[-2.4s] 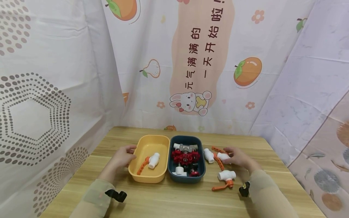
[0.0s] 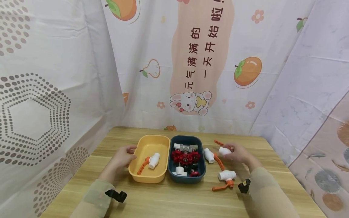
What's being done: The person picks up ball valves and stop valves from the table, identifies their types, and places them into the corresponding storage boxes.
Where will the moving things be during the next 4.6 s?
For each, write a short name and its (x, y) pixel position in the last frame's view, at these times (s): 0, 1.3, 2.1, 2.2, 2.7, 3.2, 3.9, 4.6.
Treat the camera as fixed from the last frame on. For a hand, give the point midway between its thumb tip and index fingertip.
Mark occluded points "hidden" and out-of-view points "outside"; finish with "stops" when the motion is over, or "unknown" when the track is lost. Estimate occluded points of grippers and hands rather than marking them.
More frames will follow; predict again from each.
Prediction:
white ball valve with orange handle: (225, 150) (222, 138) (219, 136) (218, 136) (214, 135) (207, 135) (197, 135) (187, 135)
right hand: (223, 154) (220, 142) (216, 139) (216, 139) (211, 139) (204, 138) (194, 139) (184, 139)

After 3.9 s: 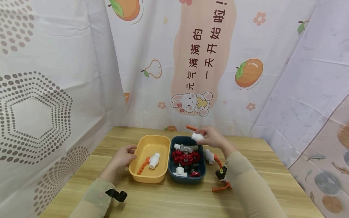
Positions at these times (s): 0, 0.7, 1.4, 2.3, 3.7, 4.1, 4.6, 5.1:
white ball valve with orange handle: (197, 136) (188, 136) (176, 139) (164, 145) (160, 148) stops
right hand: (195, 139) (185, 140) (173, 143) (161, 149) (162, 148) (162, 147) (167, 144) (174, 141)

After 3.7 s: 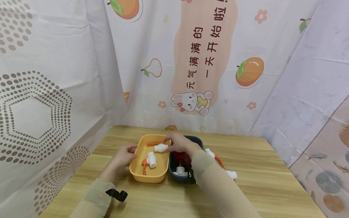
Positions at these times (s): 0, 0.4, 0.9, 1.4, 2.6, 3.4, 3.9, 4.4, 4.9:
right hand: (162, 148) (163, 146) (167, 143) (174, 141) (197, 141) (210, 145) (216, 151) (221, 158) (223, 164)

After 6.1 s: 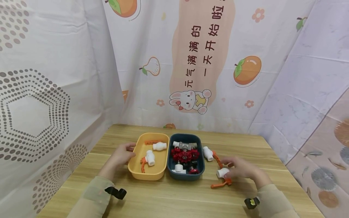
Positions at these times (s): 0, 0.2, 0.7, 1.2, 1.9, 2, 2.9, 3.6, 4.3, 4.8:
white ball valve with orange handle: (224, 175) (224, 175) (224, 175) (224, 175) (223, 175) (223, 175) (224, 175) (225, 169) (227, 161) (229, 154)
right hand: (221, 172) (222, 173) (222, 176) (221, 176) (221, 177) (221, 177) (221, 176) (223, 170) (226, 163) (227, 155)

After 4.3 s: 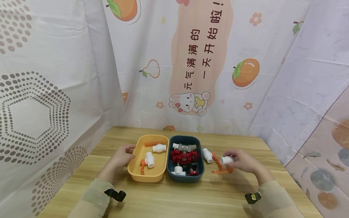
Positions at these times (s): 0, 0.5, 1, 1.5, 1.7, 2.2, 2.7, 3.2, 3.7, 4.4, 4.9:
white ball valve with orange handle: (227, 162) (228, 155) (228, 152) (225, 150) (223, 149) (217, 145) (211, 140) (205, 136) (198, 133) (187, 131) (181, 133)
right hand: (225, 164) (226, 156) (226, 153) (223, 151) (221, 149) (215, 145) (209, 140) (203, 136) (195, 132) (183, 130) (177, 132)

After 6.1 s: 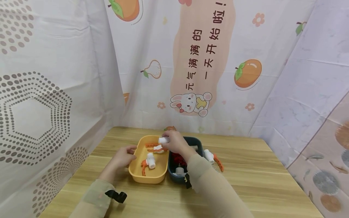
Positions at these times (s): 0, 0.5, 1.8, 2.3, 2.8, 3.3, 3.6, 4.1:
white ball valve with orange handle: (164, 143) (162, 146) (161, 158) stops
right hand: (159, 143) (157, 147) (160, 145) (162, 143) (165, 140) (173, 136) (180, 134) (191, 131)

